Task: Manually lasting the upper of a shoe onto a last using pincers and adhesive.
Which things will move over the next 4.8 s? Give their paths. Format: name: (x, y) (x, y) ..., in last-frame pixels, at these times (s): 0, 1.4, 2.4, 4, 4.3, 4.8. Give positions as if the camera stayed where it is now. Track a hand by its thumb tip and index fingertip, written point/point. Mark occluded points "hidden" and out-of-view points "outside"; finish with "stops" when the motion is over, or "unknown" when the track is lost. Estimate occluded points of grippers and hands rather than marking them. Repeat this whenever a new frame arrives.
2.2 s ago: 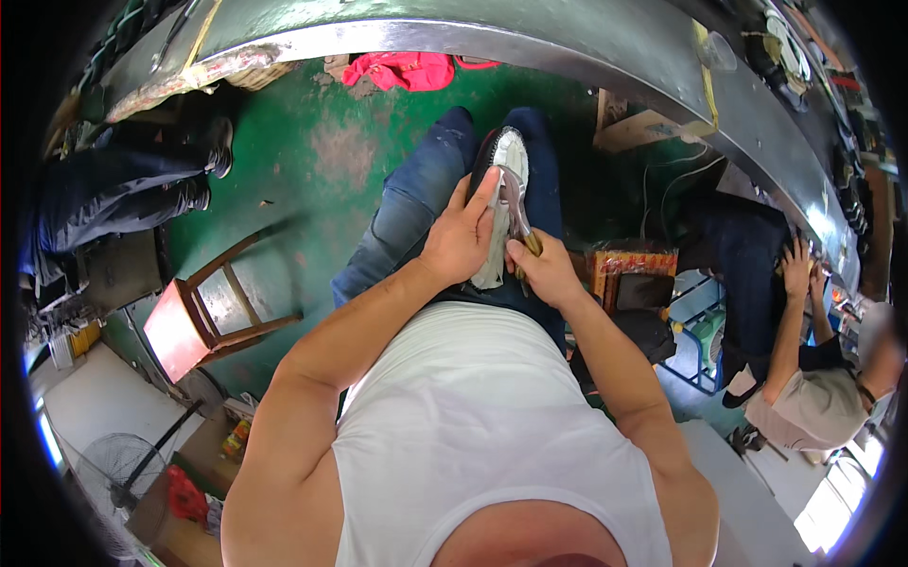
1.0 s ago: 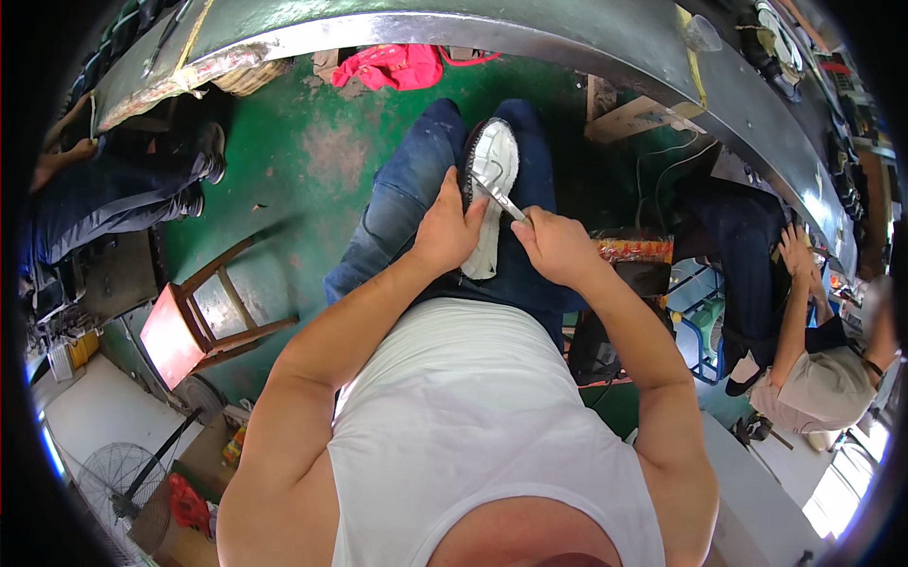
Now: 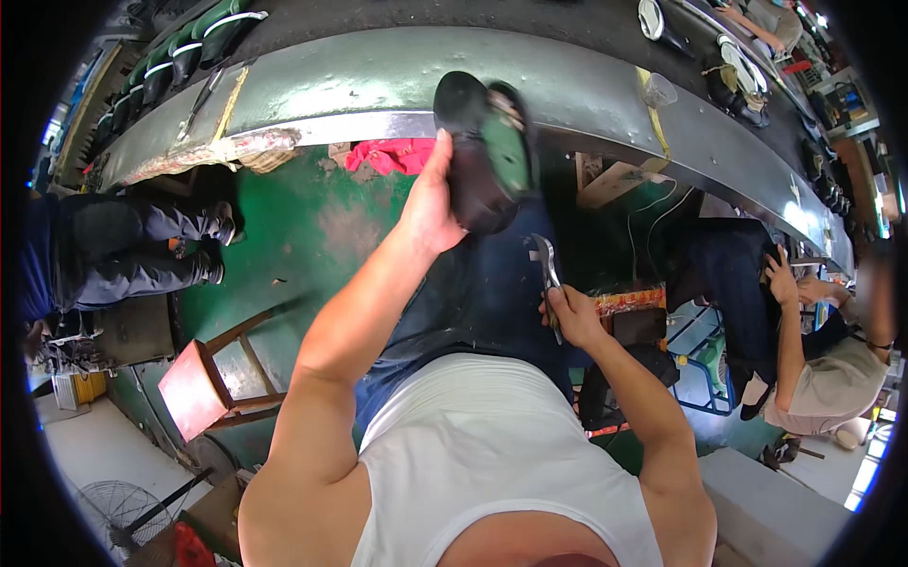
metal lasting pincers: (549, 276) (554, 16) (583, 3) (527, 216) (524, 205) (501, 191)
black ankle boot on a last: (484, 152) outside (416, 5) hidden hidden hidden
black ankle boot on a last: hidden outside outside (483, 268) (464, 277) (466, 260)
left hand: (433, 130)/(491, 136) (366, 2)/outside (383, 54)/(369, 38) (475, 278)/(485, 252) (505, 255)/(504, 219) (475, 211)/(461, 196)
right hand: (552, 281)/(544, 295) (549, 18)/(545, 22) (574, 3)/(571, 5) (518, 259)/(528, 231) (516, 248)/(525, 225) (488, 235)/(507, 206)

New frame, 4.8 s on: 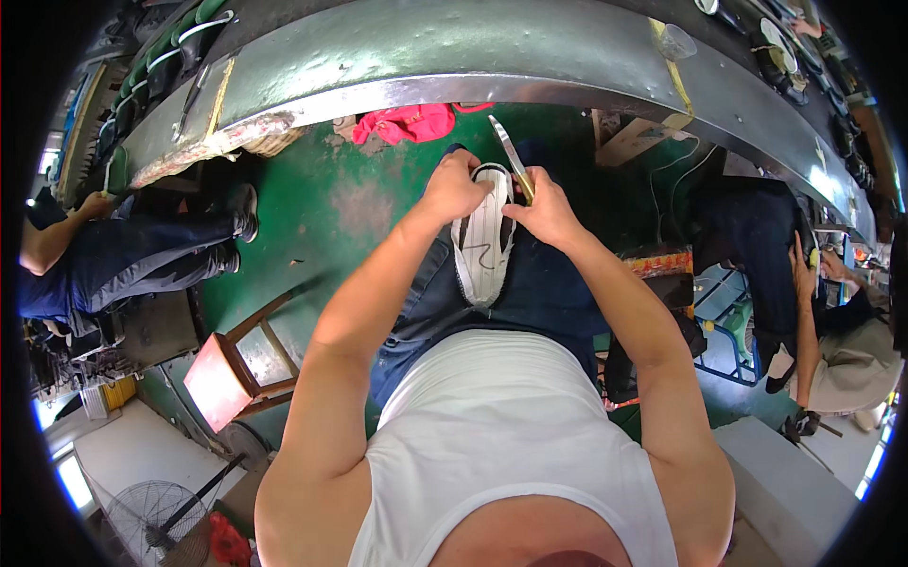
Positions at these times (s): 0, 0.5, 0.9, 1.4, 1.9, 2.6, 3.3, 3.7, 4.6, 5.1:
metal lasting pincers: (515, 160) (516, 165) (539, 213) (509, 248) (523, 237) (518, 238) (514, 188) (508, 215) (511, 254) (526, 257)
black ankle boot on a last: (482, 237) (483, 239) (478, 236) (473, 246) (481, 248) (481, 250) (477, 247) (479, 247) (494, 238) (502, 233)
left hand: (489, 184)/(474, 168) (491, 183)/(502, 166) (493, 183)/(497, 167) (474, 194)/(483, 176) (481, 195)/(490, 174) (483, 204)/(489, 178) (483, 201)/(488, 177) (487, 203)/(488, 178) (496, 278)/(482, 225) (511, 272)/(475, 228)
right hand: (505, 208)/(522, 176) (514, 209)/(524, 182) (536, 241)/(533, 240) (512, 259)/(496, 264) (527, 264)/(514, 262) (532, 274)/(535, 261) (519, 224)/(526, 224) (511, 234)/(525, 241) (549, 260)/(543, 240) (558, 278)/(542, 248)

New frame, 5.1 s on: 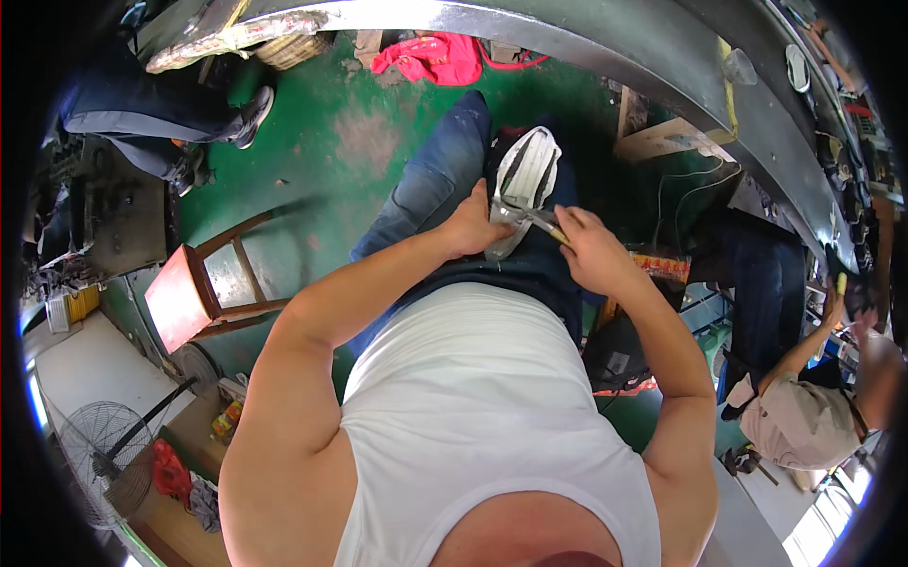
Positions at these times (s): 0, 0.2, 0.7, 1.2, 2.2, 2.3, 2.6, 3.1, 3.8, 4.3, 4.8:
metal lasting pincers: (536, 218) (549, 212) (535, 198) (528, 213) (545, 150) (537, 161) (536, 173) (526, 216) (592, 231) (559, 237) (555, 215)
black ankle boot on a last: (519, 187) (532, 184) (517, 191) (515, 182) (514, 195) (516, 194) (511, 196) (511, 195) (510, 189) (522, 213) (520, 205)
left hand: (514, 230)/(485, 178) (521, 228)/(488, 177) (504, 224)/(482, 184) (480, 159)/(490, 165) (505, 194)/(512, 156) (507, 197)/(513, 159) (504, 217)/(509, 179) (493, 221)/(472, 178) (558, 109)/(531, 106) (497, 180)/(505, 176) (496, 174)/(501, 170)
right hand: (563, 248)/(555, 213) (581, 242)/(577, 200) (559, 221)/(568, 216) (544, 237)/(549, 225) (555, 180)/(558, 183) (548, 182)/(558, 186) (546, 198)/(558, 212) (536, 230)/(547, 239) (585, 261)/(579, 250) (577, 281)/(570, 260) (566, 251)/(564, 238)

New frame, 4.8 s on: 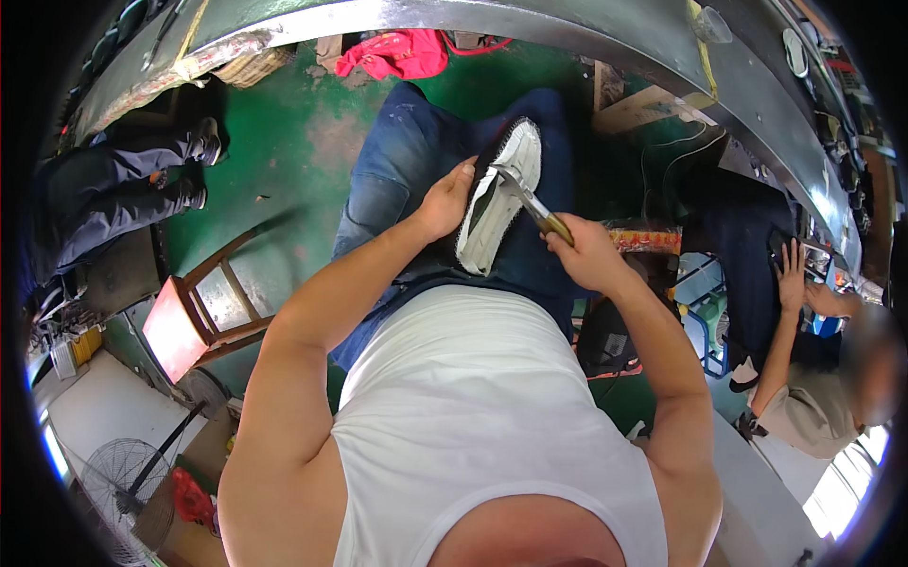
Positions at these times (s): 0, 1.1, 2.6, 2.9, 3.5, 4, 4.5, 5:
metal lasting pincers: (533, 204) (549, 224) (549, 163) (544, 172) (516, 237) (573, 219) (586, 175) (641, 19)
black ankle boot on a last: (498, 196) (514, 200) (509, 195) (503, 194) (506, 195) (493, 163) outside outside
left hand: (469, 167)/(475, 162) (505, 228)/(490, 167) (503, 200)/(516, 159) (502, 197)/(469, 145) (484, 240)/(467, 175) (499, 207)/(458, 131) outside outside
right hand: (547, 241)/(545, 227) (577, 229)/(568, 211) (556, 185)/(557, 210) (556, 201)/(558, 217) (534, 254)/(541, 247) (579, 235)/(557, 248) (578, 210)/(583, 210) (638, 43)/(665, 34)

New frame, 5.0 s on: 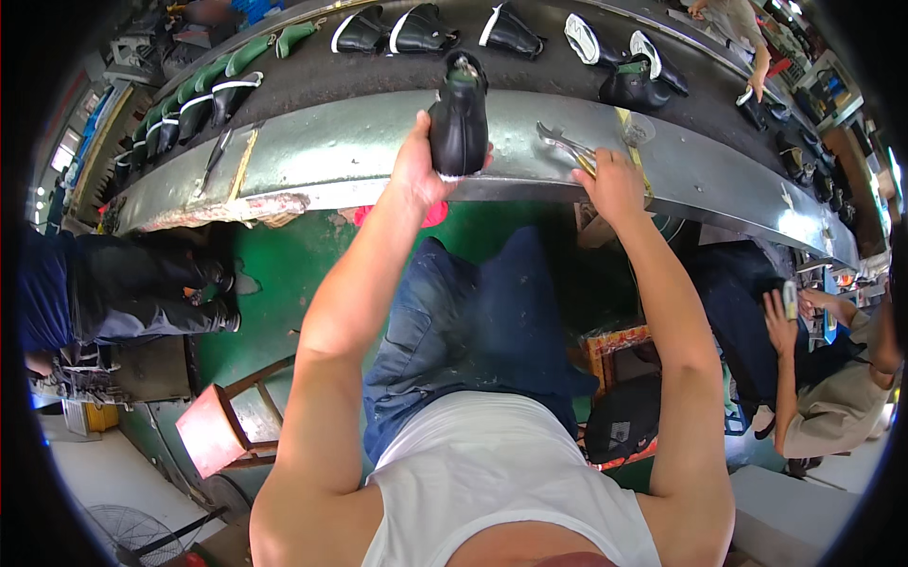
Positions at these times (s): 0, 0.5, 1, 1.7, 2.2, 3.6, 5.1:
metal lasting pincers: (572, 149) (585, 156) (585, 156) (585, 156) (585, 156) (576, 147) (563, 131)
black ankle boot on a last: (458, 116) (471, 294) (471, 309) (462, 305) (524, 264) (619, 80) (619, 80)
left hand: (421, 113)/(469, 115) (435, 281)/(461, 260) (446, 287)/(473, 288) (439, 288)/(467, 288) (400, 215)/(398, 200) (389, 150)/(381, 140) (406, 47)/(402, 59)
right hand: (576, 170)/(595, 151) (502, 276)/(478, 248) (493, 277)/(480, 271) (472, 348)/(476, 270) (584, 257)/(548, 238) (591, 183)/(610, 155) (592, 174)/(600, 146)

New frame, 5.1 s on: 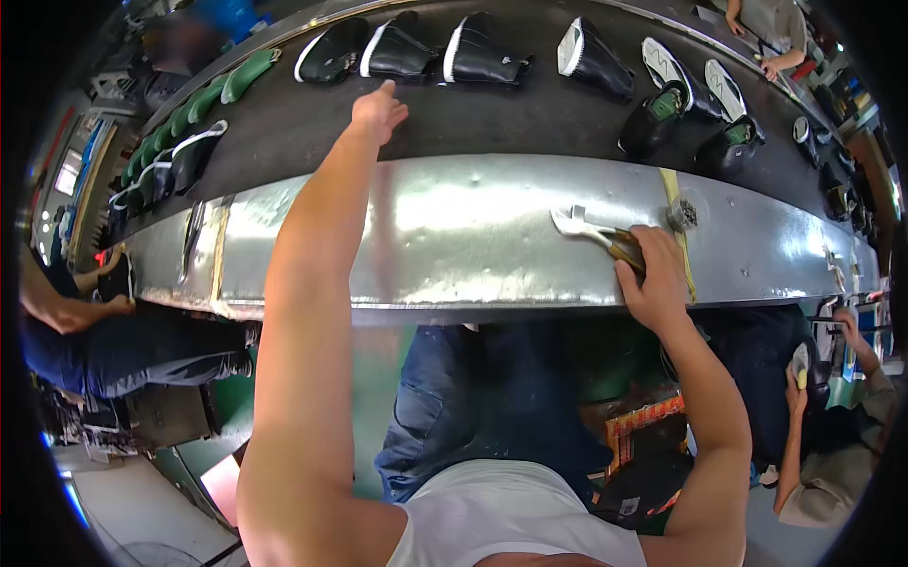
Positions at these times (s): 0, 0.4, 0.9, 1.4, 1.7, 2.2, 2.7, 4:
metal lasting pincers: (599, 235) (599, 236) (598, 234) (598, 292) (519, 408) (533, 410) (521, 447) (533, 393)
black ankle boot on a last: (399, 51) (416, 51) (377, 57) (296, 206) (467, 428) (487, 424) (491, 430) (514, 443)
left hand: (394, 81)/(392, 94) (413, 38)/(397, 60) (332, 73)/(359, 66) (229, 238)/(276, 196) (390, 384)/(411, 316) (490, 390)/(479, 347) (490, 391)/(483, 348) (513, 489)/(500, 415)
right hand: (627, 266)/(641, 231) (628, 283)/(639, 243) (622, 269)/(634, 232) (583, 299)/(577, 293) (588, 372)/(513, 378) (524, 428)/(535, 409) (529, 454)/(520, 446) (540, 395)/(507, 397)

